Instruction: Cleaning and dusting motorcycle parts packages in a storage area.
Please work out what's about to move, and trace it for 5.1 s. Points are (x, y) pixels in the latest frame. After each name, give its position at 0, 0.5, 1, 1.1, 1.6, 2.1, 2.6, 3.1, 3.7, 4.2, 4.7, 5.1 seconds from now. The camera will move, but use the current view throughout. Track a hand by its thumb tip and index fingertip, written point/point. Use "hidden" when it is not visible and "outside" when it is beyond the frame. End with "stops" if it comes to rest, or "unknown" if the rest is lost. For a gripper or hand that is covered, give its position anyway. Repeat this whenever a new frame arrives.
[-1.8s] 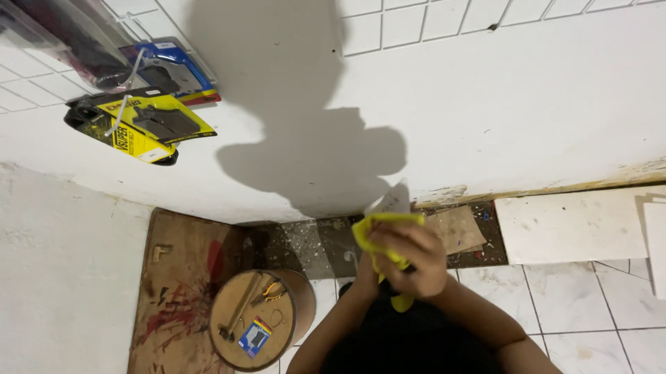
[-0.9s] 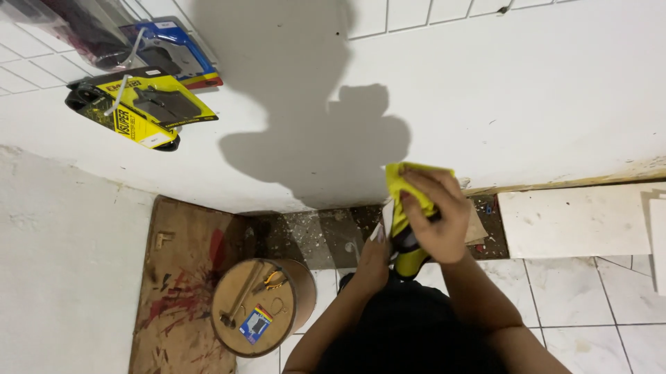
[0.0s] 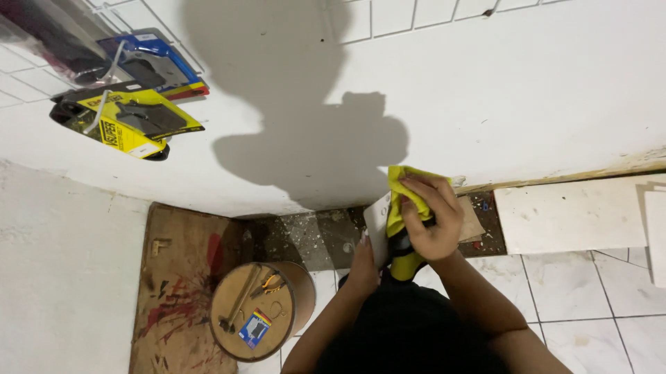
yellow and black cloth: (408, 216) (397, 237) (389, 253) (402, 250) (430, 249) (432, 261) (430, 235) (400, 230) (380, 237) (385, 233) (404, 214) (400, 223)
blue OSK brake pad pack: (379, 226) (368, 217) (348, 204) (336, 199) (351, 214) (381, 216) (379, 213) (382, 212) (376, 193) (376, 191) (377, 211) (380, 210)
left hand: (386, 261)/(369, 234) (367, 238)/(365, 232) (313, 206)/(356, 205) (300, 208)/(347, 194) (306, 208)/(368, 200) (373, 218)/(341, 187) (354, 215)/(372, 208) (363, 223)/(385, 216) (358, 205)/(364, 199) (355, 207)/(374, 197) (362, 213)/(383, 209) (372, 226)/(384, 216)
right hand: (401, 203)/(396, 187) (391, 224)/(390, 208) (382, 235)/(379, 225) (392, 232)/(388, 218) (426, 222)/(423, 209) (420, 227)/(414, 218) (428, 213)/(431, 195) (395, 216)/(393, 201) (376, 223)/(373, 209) (378, 225)/(370, 214) (398, 200)/(391, 185) (393, 213)/(383, 201)

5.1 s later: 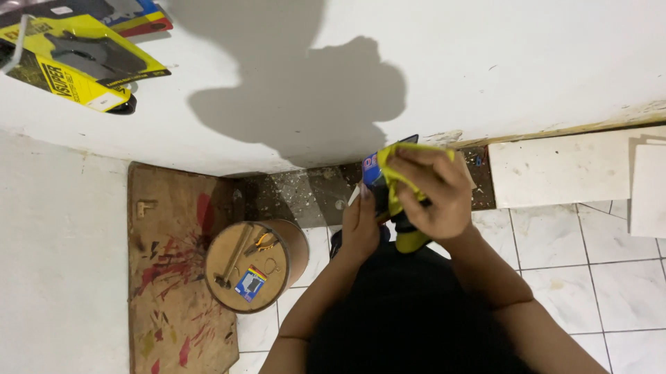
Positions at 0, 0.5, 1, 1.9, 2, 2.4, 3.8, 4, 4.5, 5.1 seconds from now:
yellow and black cloth: (404, 191) (409, 203) (410, 204) (407, 200) (405, 200) (403, 200) (387, 221) (403, 205) (386, 221) (420, 193)
blue OSK brake pad pack: (379, 177) (384, 174) (372, 180) (372, 175) (372, 177) (374, 177) (344, 165) (343, 169) (340, 168) (369, 186)
left hand: (371, 194)/(383, 183) (377, 189)/(384, 173) (347, 197)/(363, 177) (357, 194)/(373, 182) (366, 194)/(374, 179) (364, 192)/(380, 180) (331, 181)/(338, 164) (333, 186)/(342, 172) (334, 184)/(334, 174) (350, 194)/(367, 196)
right hand: (396, 180)/(386, 167) (400, 192)/(387, 181) (395, 197)/(384, 184) (397, 193)/(384, 182) (397, 192)/(383, 183) (400, 191)/(387, 179) (375, 212)/(371, 204) (387, 191)/(380, 185) (370, 215)/(368, 209) (408, 178)/(402, 168)

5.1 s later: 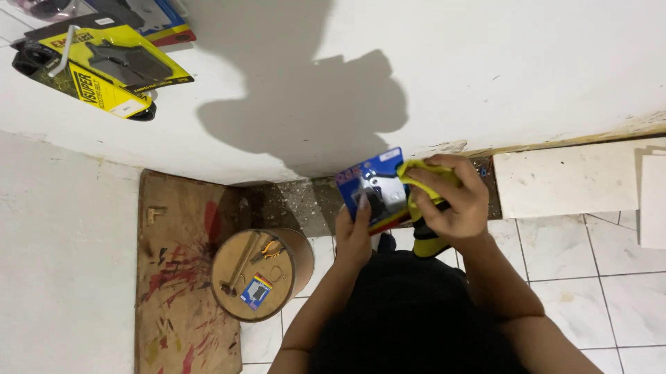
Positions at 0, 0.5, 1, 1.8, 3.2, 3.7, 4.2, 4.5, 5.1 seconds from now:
yellow and black cloth: (425, 199) (442, 227) (422, 213) (429, 185) (452, 193) (465, 195) (471, 203) (469, 204) (462, 204)
blue OSK brake pad pack: (375, 192) (361, 165) (405, 35) outside outside stops
left hand: (356, 200)/(372, 202) (342, 175)/(359, 170) (383, 48)/(395, 66) outside outside outside outside outside outside
right hand: (413, 185)/(407, 175) (416, 210)/(411, 198) (421, 218)/(413, 207) (431, 192)/(427, 190) (445, 202)/(443, 191) (455, 201)/(451, 190) (460, 206)/(455, 196) (457, 210)/(454, 197) (456, 209)/(450, 196)

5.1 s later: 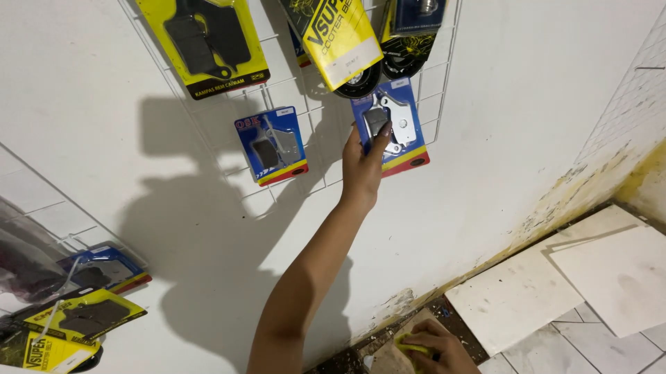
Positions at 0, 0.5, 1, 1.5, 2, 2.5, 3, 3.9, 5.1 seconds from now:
yellow and black cloth: (412, 348) (413, 352) (420, 356) (400, 363) outside outside outside (336, 371) (330, 347)
blue OSK brake pad pack: (390, 128) (417, 142) (447, 199) (388, 293) (313, 342) outside outside (310, 334) hidden
left hand: (387, 130)/(386, 120) (415, 155)/(413, 140) (433, 211)/(432, 190) (370, 306)/(379, 279) (323, 360)/(321, 324) outside outside (300, 362)/(332, 336) outside/(343, 355)
right hand: (409, 356)/(399, 345) (408, 357)/(399, 345) (412, 355)/(402, 344) (393, 372)/(381, 303) outside/(305, 353) outside outside outside/(326, 360) (324, 362)/(310, 332)

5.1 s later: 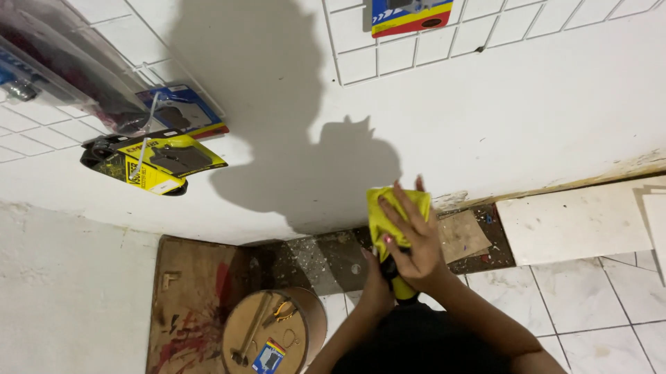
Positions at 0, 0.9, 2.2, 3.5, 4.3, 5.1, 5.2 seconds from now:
yellow and black cloth: (393, 229) (395, 235) (414, 228) (422, 221) (413, 247) (406, 253) (413, 245)
blue OSK brake pad pack: hidden (373, 225) (376, 230) (384, 245) (382, 233) (374, 225) (383, 233)
left hand: (370, 256)/(387, 239) (356, 237)/(385, 237) (349, 236)/(362, 237) (378, 258)/(388, 245) (385, 255)/(392, 236) (358, 238)/(379, 234) (367, 242)/(384, 242)
right hand: (381, 239)/(379, 209) (385, 233)/(379, 217) (407, 214)/(401, 198) (412, 225)/(401, 214) (408, 246)/(393, 230) (400, 262)/(388, 246) (403, 254)/(391, 237)

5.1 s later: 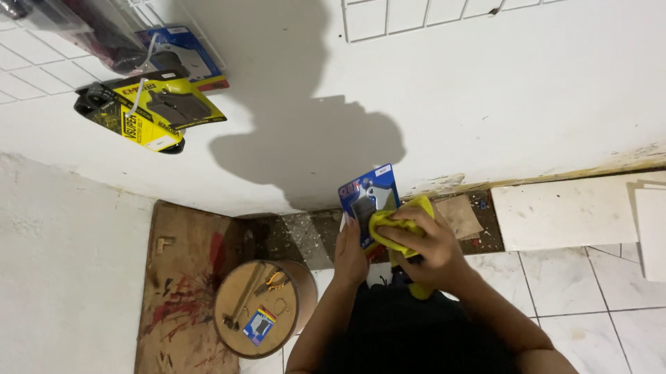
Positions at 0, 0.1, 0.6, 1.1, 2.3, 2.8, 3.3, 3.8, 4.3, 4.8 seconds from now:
yellow and black cloth: (401, 231) (408, 223) (402, 222) (405, 277) (413, 230) (403, 240) (402, 246) (423, 229) (424, 222) (394, 243)
blue OSK brake pad pack: (369, 203) (378, 211) (372, 208) (372, 222) (370, 215) (365, 213) (361, 214) (360, 213) (359, 211) (348, 204)
left hand: (353, 215)/(374, 212) (361, 219)/(379, 220) (364, 221)/(379, 225) (371, 237)/(373, 208) (355, 238)/(363, 227) (367, 243)/(376, 227) (368, 246)/(354, 230) (376, 249)/(348, 228) (374, 249)/(347, 228) (358, 235)/(330, 215)
right hand: (393, 240)/(382, 223) (397, 232)/(387, 214) (396, 229)/(384, 212) (389, 251)/(375, 235) (396, 240)/(384, 232) (392, 245)/(378, 226) (388, 247)/(375, 230) (405, 237)/(393, 225) (405, 230)/(395, 218) (387, 256)/(377, 248)

